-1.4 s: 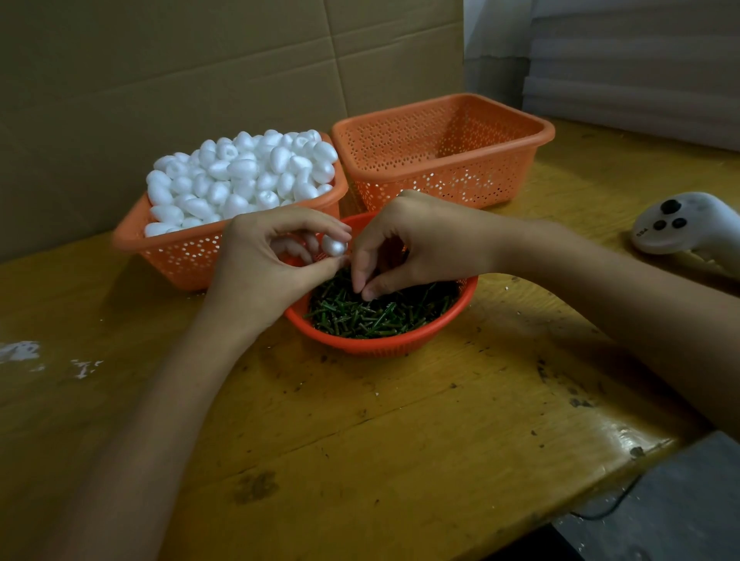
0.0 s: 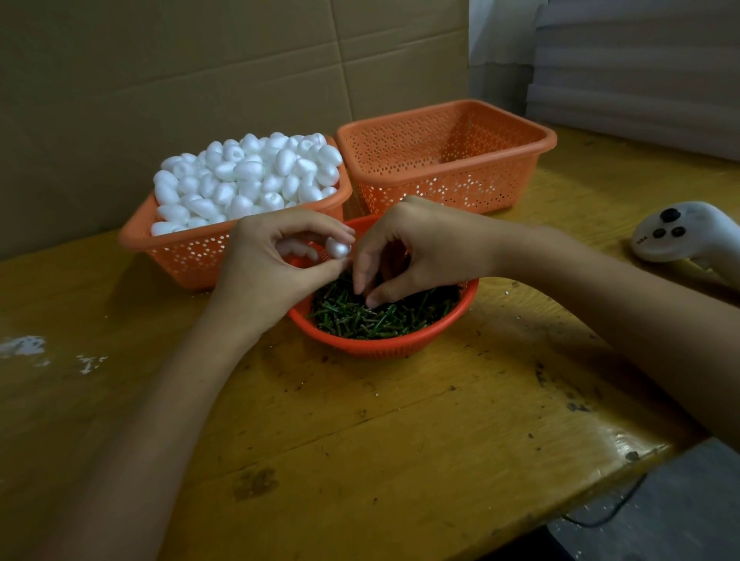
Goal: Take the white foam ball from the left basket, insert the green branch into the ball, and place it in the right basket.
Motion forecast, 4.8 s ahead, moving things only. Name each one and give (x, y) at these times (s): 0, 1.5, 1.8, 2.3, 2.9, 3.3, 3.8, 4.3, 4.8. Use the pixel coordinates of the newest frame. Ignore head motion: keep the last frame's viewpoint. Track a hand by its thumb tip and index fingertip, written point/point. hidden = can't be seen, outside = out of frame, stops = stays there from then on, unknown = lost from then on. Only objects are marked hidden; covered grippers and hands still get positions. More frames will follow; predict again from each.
white foam ball: (338, 246) (332, 236) (331, 238) (333, 234) (336, 227) (335, 226) (331, 224) (325, 221) (328, 227)
short green branch: hidden hidden hidden hidden hidden (359, 253) (360, 219) (354, 226) (351, 224)
left hand: (346, 259)/(350, 240) (344, 249)/(329, 228) (346, 253)/(333, 230) (342, 250)/(329, 221) (337, 233)/(330, 211) (332, 225)/(332, 209) (334, 227)/(322, 211) (337, 236)/(318, 210) (344, 243)/(325, 214)
right hand: (367, 303)/(356, 288) (365, 265)/(358, 257) (371, 280)/(358, 273) (368, 248)/(369, 243) (372, 251)/(354, 253) (369, 257)/(360, 241) (368, 225)/(369, 216) (371, 227)/(376, 222) (364, 229)/(364, 221)

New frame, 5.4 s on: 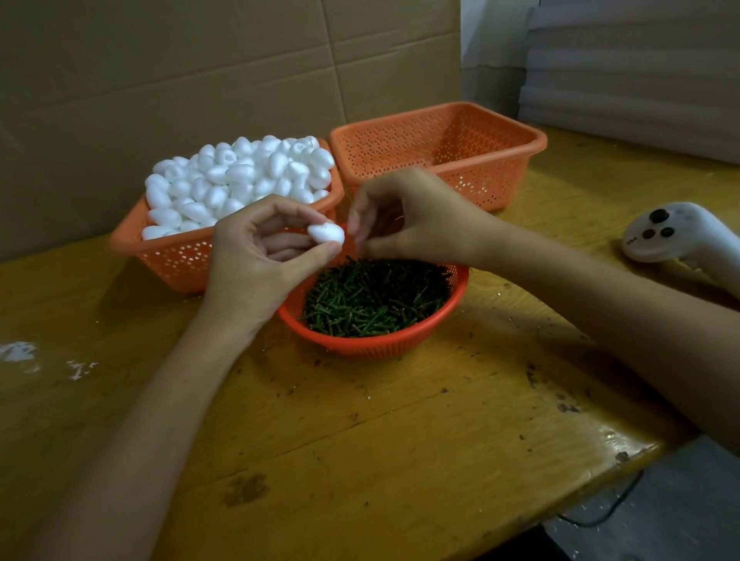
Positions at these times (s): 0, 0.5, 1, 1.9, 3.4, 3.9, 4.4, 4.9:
white foam ball: (326, 234) (330, 234) (332, 234) (317, 226) (320, 229) (324, 230) (332, 233) (343, 241)
short green branch: hidden hidden hidden (344, 212) (343, 232) (344, 237) hidden hidden
left hand: (342, 248)/(324, 219) (345, 250)/(327, 223) (344, 250)/(327, 224) (329, 238)/(313, 215) (332, 243)/(321, 217) (336, 248)/(328, 217) (345, 249)/(325, 209) (350, 251)/(341, 221)
right hand: (368, 252)/(359, 235) (364, 282)/(349, 277) (365, 283)/(349, 281) (360, 218)/(367, 211) (354, 236)/(358, 215) (356, 243)/(360, 221) (356, 250)/(362, 219) (355, 263)/(355, 220)

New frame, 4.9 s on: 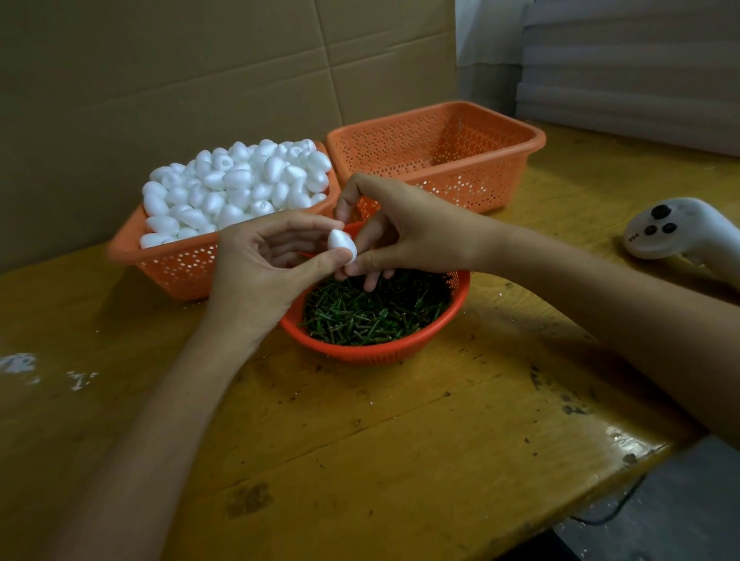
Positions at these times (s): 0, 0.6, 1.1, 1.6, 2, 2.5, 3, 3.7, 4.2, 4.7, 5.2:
white foam ball: (342, 245) (342, 247) (346, 251) (350, 258) (351, 258) (350, 252) (345, 241) (342, 195) (433, 140) hidden hidden
short green branch: hidden hidden hidden hidden hidden hidden hidden (354, 213) (443, 139) hidden hidden
left hand: (349, 255)/(339, 225) (353, 255)/(339, 230) (351, 265)/(346, 239) (350, 273)/(352, 245) (348, 270)/(355, 241) (344, 266)/(350, 237) (345, 255)/(344, 224) (330, 232)/(320, 189) (325, 233)/(322, 212) (233, 195)/(225, 177) (255, 213)/(241, 258)
right hand: (354, 267)/(353, 223) (355, 276)/(349, 226) (357, 274)/(351, 220) (360, 273)/(352, 221) (361, 273)/(352, 223) (357, 273)/(350, 225) (357, 266)/(351, 218) (356, 224)/(366, 191) (442, 134)/(453, 130) (441, 138)/(447, 120) (370, 238)/(360, 235)

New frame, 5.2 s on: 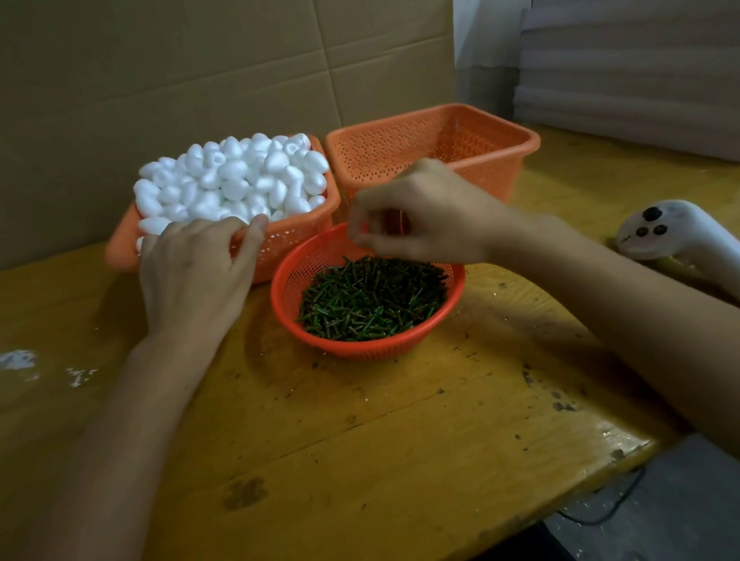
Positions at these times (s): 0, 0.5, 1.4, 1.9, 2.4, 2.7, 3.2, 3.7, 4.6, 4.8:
white foam ball: hidden hidden (230, 171) (327, 235) (323, 229) (324, 230) (323, 231) (327, 234) stops
left hand: (253, 213)/(239, 257) (256, 211)/(250, 230) (237, 185)/(239, 173) (339, 253)/(323, 224) (334, 245)/(311, 217) (333, 249)/(313, 220) (333, 250)/(312, 219) (337, 253)/(316, 221) (337, 253)/(320, 224) (337, 256)/(319, 226)
right hand: (366, 238)/(356, 235) (358, 266)/(349, 261) (357, 272)/(347, 270) stops

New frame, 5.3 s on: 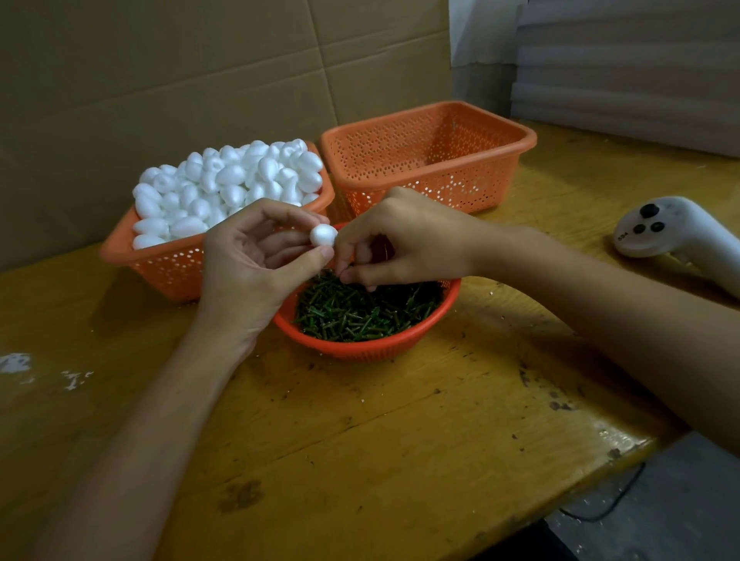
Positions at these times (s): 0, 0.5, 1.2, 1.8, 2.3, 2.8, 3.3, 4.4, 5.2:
left hand: (332, 252)/(315, 224) (332, 257)/(321, 227) (337, 253)/(317, 221) (338, 256)/(326, 227) (338, 253)/(319, 209) (340, 254)/(327, 230) (336, 256)/(328, 229) (326, 236)/(331, 218) (317, 231)/(321, 212)
right hand: (346, 276)/(339, 276) (337, 277)/(342, 278) (338, 279)/(340, 282) (339, 280)/(340, 284) (339, 279)/(338, 281) (341, 283)/(349, 285) (340, 278)/(340, 282) (356, 303)/(345, 297) (380, 271)/(339, 271)

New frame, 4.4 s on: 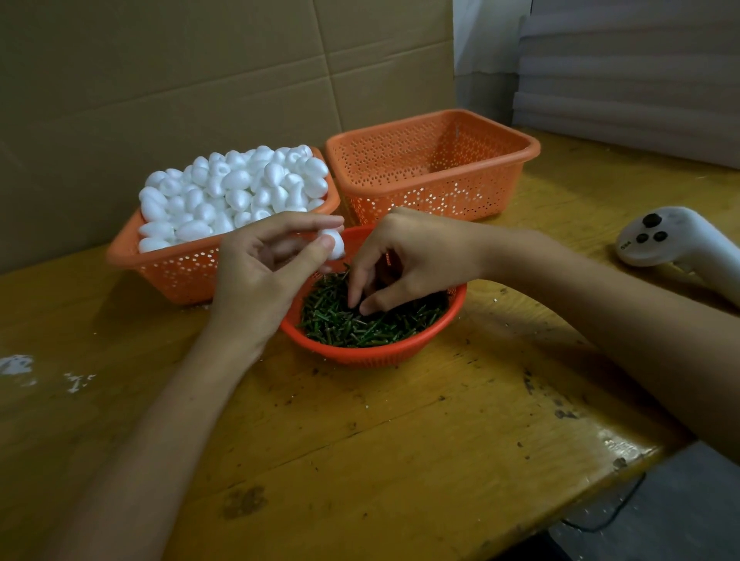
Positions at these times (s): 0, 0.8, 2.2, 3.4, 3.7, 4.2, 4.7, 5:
white foam ball: (332, 244) (319, 236) (318, 234) (322, 231) (319, 234) (317, 229) (315, 233) (315, 236)
left hand: (331, 241)/(337, 224) (323, 236)/(327, 218) (321, 233)/(321, 215) (319, 230)/(320, 208) (318, 231)/(322, 217) (329, 237)/(317, 207) (327, 240)/(323, 216) (324, 243)/(321, 221)
right hand: (360, 309)/(349, 302) (384, 277)/(344, 277) (384, 262)/(342, 267) (391, 267)/(346, 280) (376, 283)/(344, 287) (376, 281)/(340, 280) (381, 278)/(345, 281) (365, 276)/(340, 276)

